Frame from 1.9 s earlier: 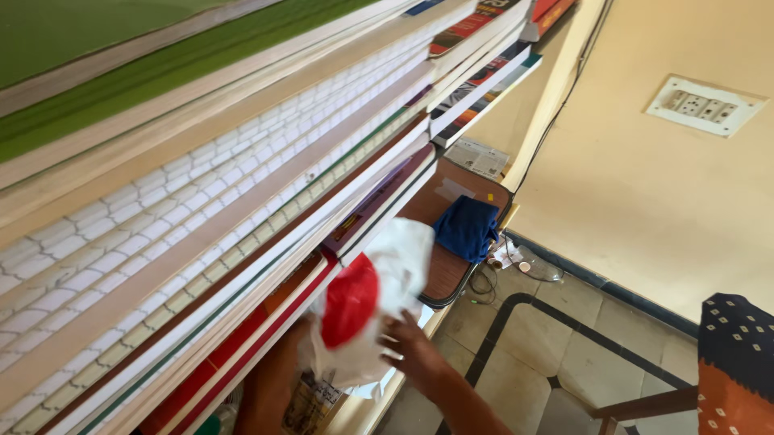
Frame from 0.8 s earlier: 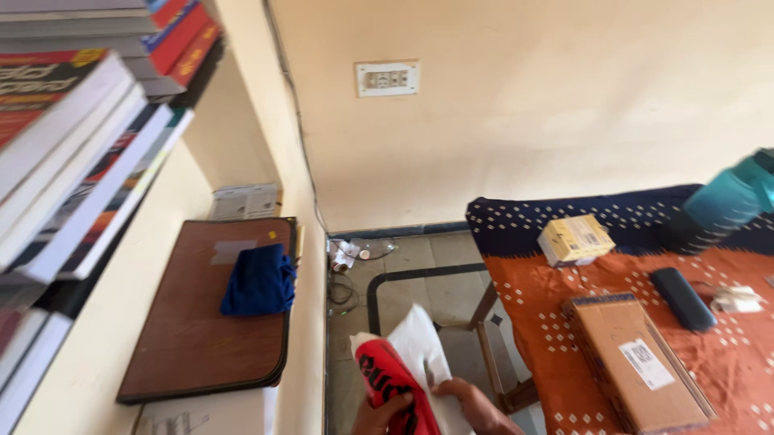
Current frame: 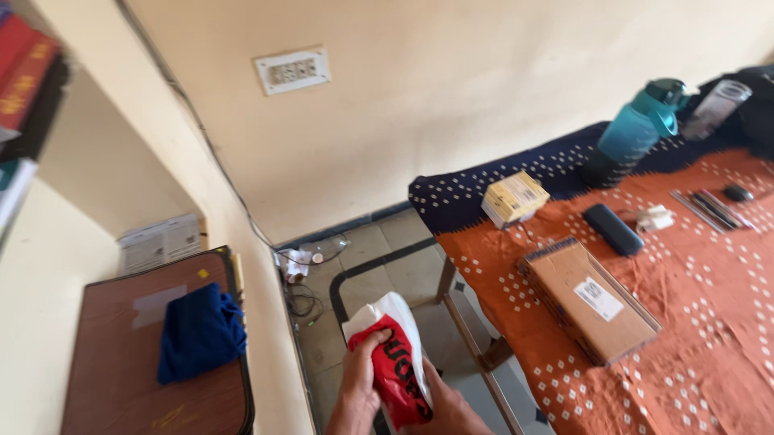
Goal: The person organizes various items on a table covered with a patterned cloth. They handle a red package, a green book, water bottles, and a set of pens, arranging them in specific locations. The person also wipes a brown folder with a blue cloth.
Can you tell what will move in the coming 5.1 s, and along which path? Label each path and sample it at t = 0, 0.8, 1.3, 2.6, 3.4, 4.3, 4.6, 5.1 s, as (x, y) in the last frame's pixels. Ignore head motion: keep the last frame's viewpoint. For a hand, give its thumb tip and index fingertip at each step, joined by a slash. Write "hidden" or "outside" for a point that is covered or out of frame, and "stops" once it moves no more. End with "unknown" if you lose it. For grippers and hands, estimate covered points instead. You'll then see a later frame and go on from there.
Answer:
red and white plastic package: (393, 362) (444, 266) (471, 244) (472, 228) (471, 242) (470, 226) stops
left hand: (384, 331)/(383, 325) (419, 224)/(414, 222) (458, 198)/(454, 205) (465, 180)/(460, 180) (473, 213)/(479, 196) (468, 204)/(470, 186) (465, 199)/(462, 185) (449, 186)/(438, 188)
right hand: (406, 424)/(416, 348) (489, 272)/(485, 264) (517, 242)/(518, 246) (497, 226)/(524, 225) (471, 261)/(492, 244) (462, 226)/(507, 226) (464, 225)/(509, 227) (484, 239)/(495, 232)

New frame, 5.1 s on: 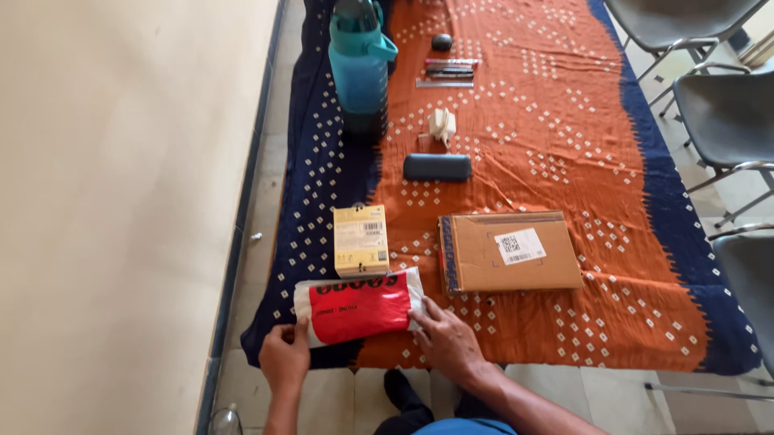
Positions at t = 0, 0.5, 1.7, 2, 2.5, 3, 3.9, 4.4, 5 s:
red and white plastic package: (359, 308) (358, 309) (351, 210) (344, 188) (347, 193) (338, 182) (367, 181) stops
brown cardboard box with label: (509, 253) (509, 253) (509, 253) (509, 253) (509, 253) (509, 253) (510, 247) (510, 254) (529, 248)
left hand: (305, 317)/(293, 328) (300, 317)/(293, 325) (283, 189)/(285, 185) (290, 165)/(280, 163) (296, 187)/(282, 179) (302, 182)/(288, 174) (471, 257)/(436, 242) (459, 261)/(429, 251) (474, 256)/(450, 261)
right hand: (417, 332)/(412, 310) (415, 336)/(411, 316) (406, 189)/(418, 174) (383, 165)/(401, 152) (414, 215)/(417, 214) (470, 227)/(469, 226) (566, 259)/(577, 246) (569, 273)/(576, 258) (582, 276)/(582, 269)

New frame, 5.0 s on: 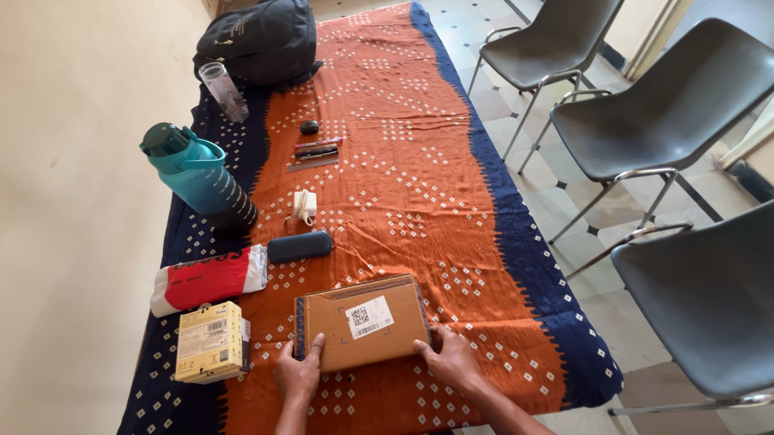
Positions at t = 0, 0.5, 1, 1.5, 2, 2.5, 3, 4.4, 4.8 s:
left hand: (321, 337)/(307, 344) (311, 382)/(297, 381) (356, 421)/(331, 407) outside outside outside unknown
right hand: (416, 344)/(428, 332) (427, 362)/(435, 357) (449, 373)/(462, 377) (485, 395)/(491, 379) (507, 411)/(505, 399) outside outside unknown

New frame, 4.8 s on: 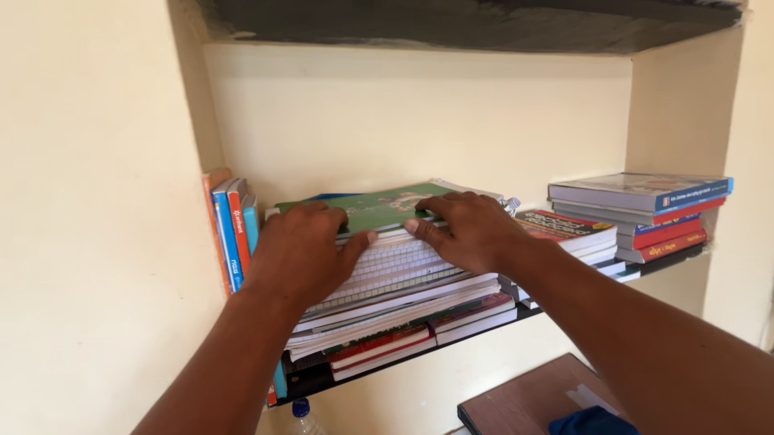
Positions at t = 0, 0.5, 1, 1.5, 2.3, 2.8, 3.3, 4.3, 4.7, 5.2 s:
green notebook with astronaut cover: (369, 208) (368, 204) (372, 202) (385, 200) (396, 199) (399, 215) (395, 228) (471, 257) (682, 379) outside
left hand: (369, 239)/(336, 240) (364, 245)/(343, 231) (353, 237)/(347, 222) (352, 226)/(341, 220) (341, 204)/(335, 202) (358, 237)/(355, 215) (366, 247)/(359, 228) (447, 315)/(448, 301) outside outside
right hand: (408, 222)/(426, 209) (409, 228)/(424, 205) (422, 218)/(429, 207) (429, 212)/(437, 207) (421, 205)/(441, 187) (420, 232)/(440, 197) (431, 242)/(451, 217) (558, 305)/(538, 303) (686, 413)/(663, 399) outside

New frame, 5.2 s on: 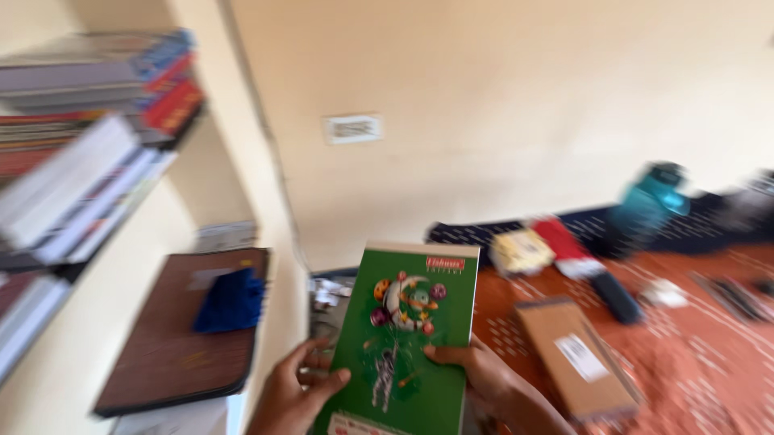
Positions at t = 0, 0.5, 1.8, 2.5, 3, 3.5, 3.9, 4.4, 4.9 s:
green notebook with astronaut cover: (403, 341) (557, 429) outside outside outside outside outside outside outside
left hand: (346, 373)/(327, 345) outside/(492, 420) outside outside outside outside outside outside outside
right hand: (431, 347)/(417, 336) outside/(587, 430) outside outside outside outside outside outside outside

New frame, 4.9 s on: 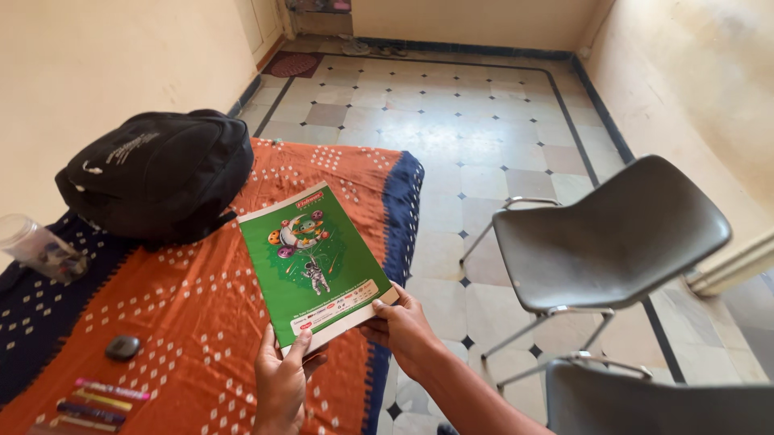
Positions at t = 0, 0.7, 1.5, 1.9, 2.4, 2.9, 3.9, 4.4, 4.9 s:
green notebook with astronaut cover: (314, 267) (335, 165) (313, 163) (317, 182) (312, 196) (315, 204) (302, 194) (302, 194) hidden
left hand: (305, 330)/(300, 320) (332, 207)/(326, 202) (328, 194)/(320, 196) (338, 207)/(325, 213) (336, 230)/(326, 234) (331, 236)/(325, 242) (324, 279)/(322, 287) outside outside
right hand: (375, 300)/(367, 287) (380, 182)/(372, 175) (360, 173)/(351, 169) (360, 186)/(352, 185) (352, 192)/(346, 195) (356, 198)/(353, 200) (310, 181)/(320, 181) (248, 267)/(264, 269) outside

